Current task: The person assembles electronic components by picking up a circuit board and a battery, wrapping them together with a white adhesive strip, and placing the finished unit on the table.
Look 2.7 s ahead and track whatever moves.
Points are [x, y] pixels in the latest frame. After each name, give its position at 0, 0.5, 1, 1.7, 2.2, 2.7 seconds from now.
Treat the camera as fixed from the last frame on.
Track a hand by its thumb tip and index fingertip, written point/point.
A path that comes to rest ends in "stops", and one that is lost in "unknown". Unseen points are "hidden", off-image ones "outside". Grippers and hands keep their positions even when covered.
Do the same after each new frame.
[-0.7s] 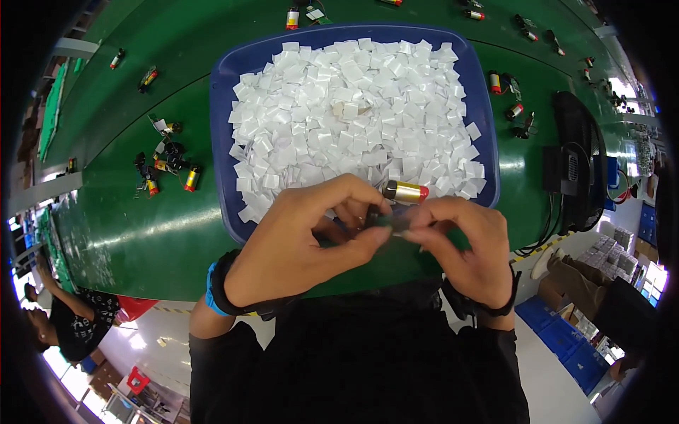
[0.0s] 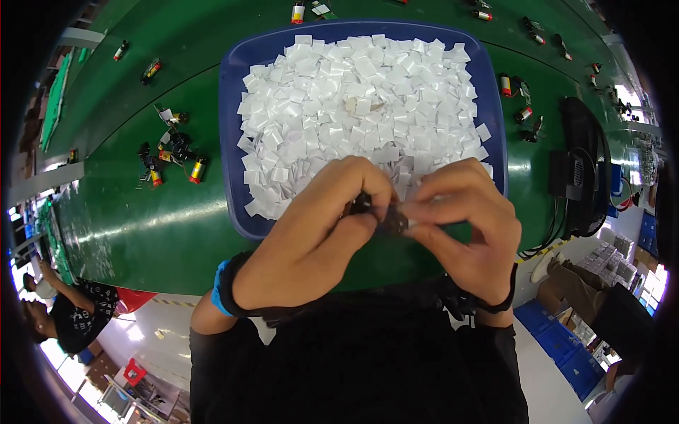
battery and circuit board assembly: [384, 214] [388, 217] [388, 208] [395, 200] [404, 213] [258, 32]
left hand: [375, 213]/[378, 204] [371, 216]/[389, 184] [375, 236]/[390, 193] [381, 223]/[389, 175] [387, 230]/[403, 194] [269, 41]/[266, 28]
right hand: [410, 230]/[415, 212] [407, 234]/[421, 228] [415, 218]/[416, 211] [410, 224]/[424, 200] [410, 229]/[407, 208] [420, 232]/[412, 198]

